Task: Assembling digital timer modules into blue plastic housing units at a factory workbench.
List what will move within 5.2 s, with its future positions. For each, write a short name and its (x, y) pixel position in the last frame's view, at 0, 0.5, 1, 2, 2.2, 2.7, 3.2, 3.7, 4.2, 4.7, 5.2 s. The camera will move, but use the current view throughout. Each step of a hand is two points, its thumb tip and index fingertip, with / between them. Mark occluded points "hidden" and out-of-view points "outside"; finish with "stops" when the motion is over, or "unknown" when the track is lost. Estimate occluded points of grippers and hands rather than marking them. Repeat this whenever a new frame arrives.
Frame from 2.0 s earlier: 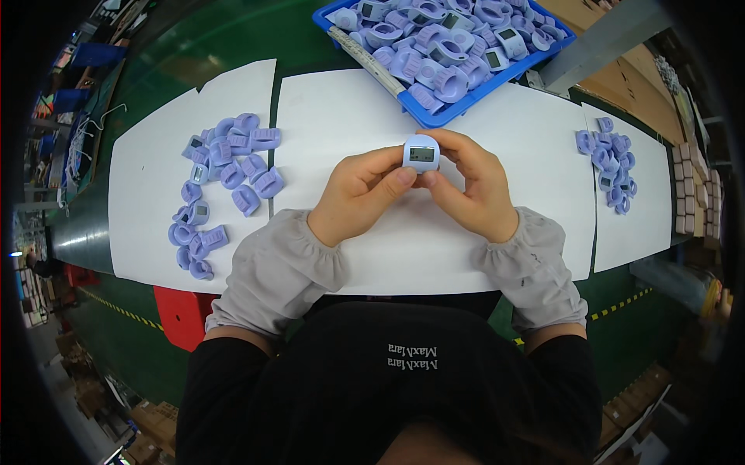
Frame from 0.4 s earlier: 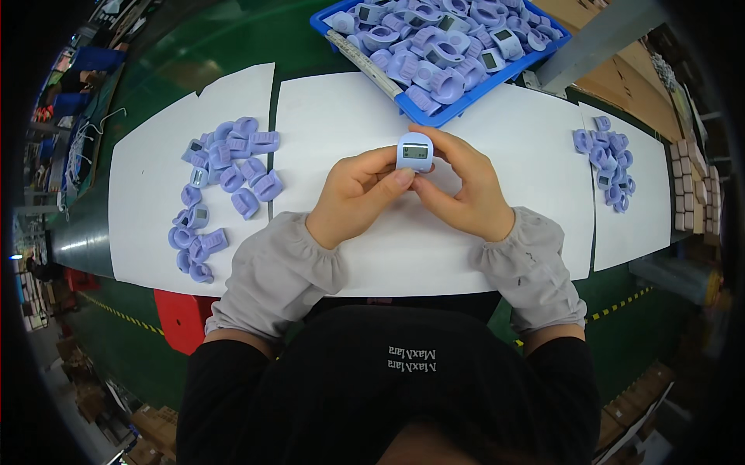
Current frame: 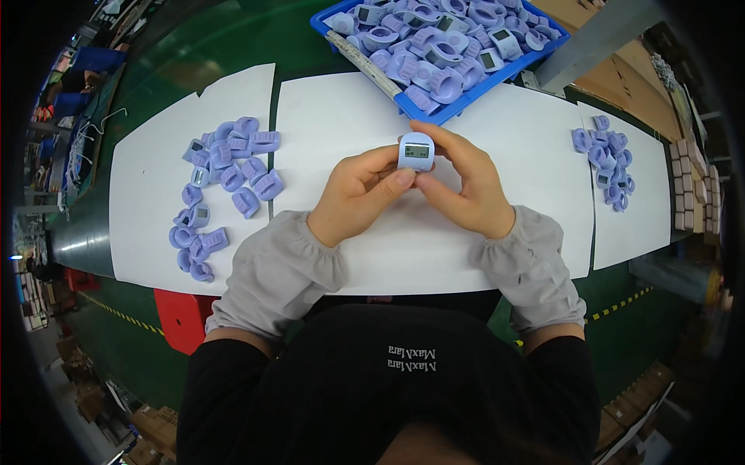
lavender digital timer ring: (416, 152) (421, 160) (447, 171) hidden hidden hidden hidden hidden hidden hidden hidden
lavender digital timer ring: (264, 142) (264, 142) (264, 142) (395, 127) (398, 140) (415, 145) (401, 140) stops
left hand: (406, 172)/(422, 150) (404, 169)/(426, 155) (428, 190)/(441, 167) (387, 138)/(389, 123) (382, 144)/(388, 126) (387, 162)/(395, 126) (393, 160)/(407, 139) (396, 162)/(407, 147) (397, 162)/(408, 145) (399, 168)/(410, 148) (399, 169)/(409, 148)
right hand: (421, 181)/(416, 126) (432, 184)/(422, 143) (455, 193)/(453, 151) (407, 158)/(401, 109) (398, 164)/(396, 122) (403, 166)/(411, 122) (413, 162)/(408, 112) (412, 163)/(402, 115) (412, 163)/(404, 118) stops

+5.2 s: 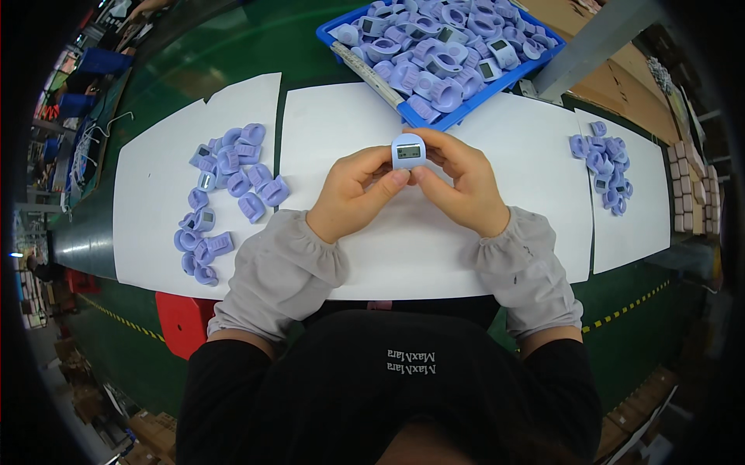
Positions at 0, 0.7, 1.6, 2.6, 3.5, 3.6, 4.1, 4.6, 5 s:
lavender digital timer ring: (409, 151) (408, 149) (411, 155) (407, 153) (410, 156) (412, 155) (404, 154) (391, 146) (393, 149)
left hand: (402, 176)/(412, 155) (400, 172)/(410, 155) (402, 177)/(412, 161) (400, 174)/(409, 156) (403, 178)/(411, 163) (403, 178)/(411, 160) (392, 171)/(407, 158) (395, 169)/(393, 157) (394, 172)/(399, 159)
right hand: (418, 173)/(408, 132) (419, 173)/(409, 129) (422, 175)/(412, 135) (420, 176)/(409, 129) (420, 177)/(409, 137) (419, 175)/(411, 134) (404, 181)/(408, 132) (413, 166)/(413, 154) (418, 166)/(421, 157)

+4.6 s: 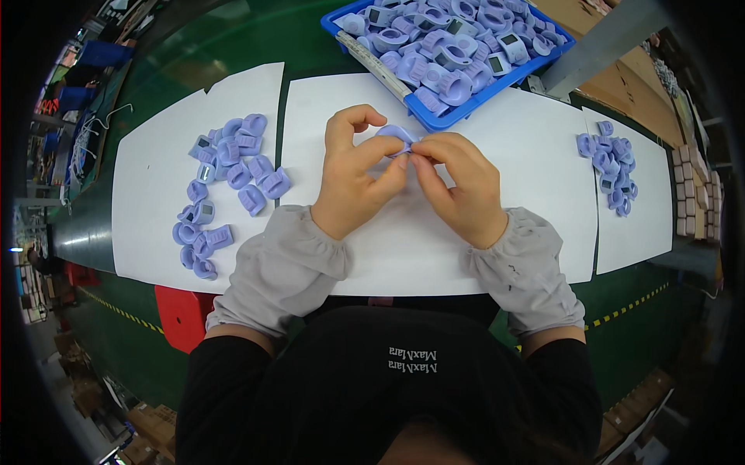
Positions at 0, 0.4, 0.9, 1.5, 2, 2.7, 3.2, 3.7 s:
lavender digital timer ring: (397, 138) (399, 142) (405, 136) (408, 139) (413, 143) (419, 146) (558, 144) hidden
lavender digital timer ring: (255, 123) (255, 123) (255, 123) (255, 123) (255, 123) (255, 123) (258, 128) (383, 121)
left hand: (400, 162)/(399, 150) (400, 165)/(405, 152) (398, 166)/(402, 152) (403, 161)/(413, 144) (404, 167)/(411, 148) (409, 172)/(416, 151) (272, 123)/(266, 107) (371, 138)/(368, 113)
right hand: (420, 160)/(420, 147) (425, 159)/(428, 150) (420, 162)/(412, 144) (419, 168)/(417, 118) (420, 170)/(415, 120) (427, 170)/(417, 129) (559, 160)/(569, 137) (493, 151)/(482, 126)

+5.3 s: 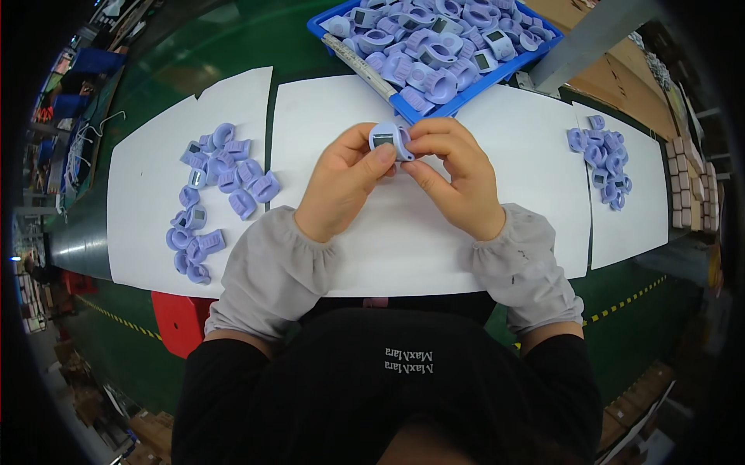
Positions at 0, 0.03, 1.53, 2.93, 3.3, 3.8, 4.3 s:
lavender digital timer ring: (390, 141) (391, 141) (411, 144) hidden hidden hidden hidden
lavender digital timer ring: (264, 187) (264, 187) (264, 187) (338, 114) (378, 148) (398, 145) (396, 146)
left hand: (388, 151)/(398, 131) (391, 153)/(401, 134) (401, 165)/(412, 142) (337, 117)/(345, 94) (373, 145)/(383, 120) (394, 167)/(405, 145) (388, 170)/(402, 150)
right hand: (410, 171)/(411, 148) (410, 171)/(412, 148) (417, 171)/(408, 120) (414, 25)/(397, 13) (385, 177)/(386, 138) (411, 162)/(411, 119) (407, 170)/(400, 122)

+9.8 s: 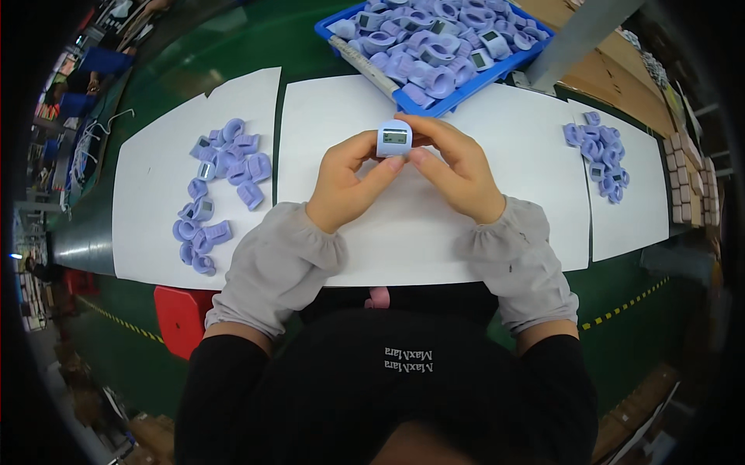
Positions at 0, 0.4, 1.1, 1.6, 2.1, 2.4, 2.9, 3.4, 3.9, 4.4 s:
lavender digital timer ring: (395, 138) (388, 138) (388, 138) (397, 137) (404, 139) (405, 138) (428, 103) hidden hidden hidden
lavender digital timer ring: (250, 194) (250, 194) (250, 194) (250, 194) (250, 194) (250, 194) (250, 194) (241, 189) (390, 115) (391, 136)
left hand: (396, 162)/(401, 140) (392, 162)/(397, 137) (390, 160)/(395, 138) (384, 151)/(402, 139) (390, 155)/(408, 144) (393, 156)/(412, 144) (374, 158)/(381, 141) (269, 204)/(260, 185) (387, 134)/(391, 114) (387, 151)/(388, 128)
right hand: (414, 158)/(399, 118) (407, 157)/(394, 122) (405, 157)/(391, 124) (408, 159)/(399, 121) (413, 160)/(405, 125) (414, 159)/(405, 124) (436, 114)/(429, 80) outside (411, 138)/(395, 103) (404, 165)/(403, 139)

